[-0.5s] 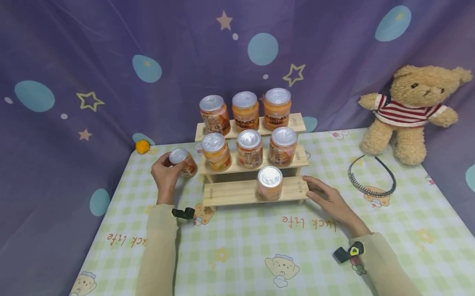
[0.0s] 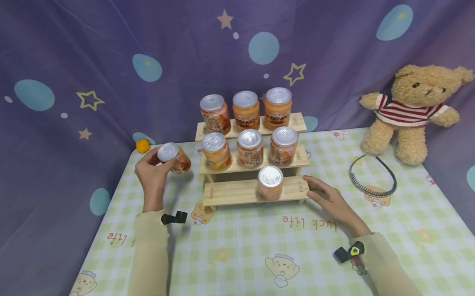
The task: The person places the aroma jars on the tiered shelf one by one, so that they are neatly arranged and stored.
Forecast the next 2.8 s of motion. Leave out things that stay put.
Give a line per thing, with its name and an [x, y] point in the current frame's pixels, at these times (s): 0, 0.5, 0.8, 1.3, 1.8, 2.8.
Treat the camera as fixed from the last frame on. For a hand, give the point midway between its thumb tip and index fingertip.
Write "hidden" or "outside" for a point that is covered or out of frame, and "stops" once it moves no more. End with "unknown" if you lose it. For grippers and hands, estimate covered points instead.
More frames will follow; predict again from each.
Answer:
orange aroma jar with silver lid: [174, 159] [171, 160] [176, 166] [205, 176] [227, 183] [236, 184]
left hand: [166, 152] [162, 153] [168, 159] [197, 170] [222, 178] [232, 180]

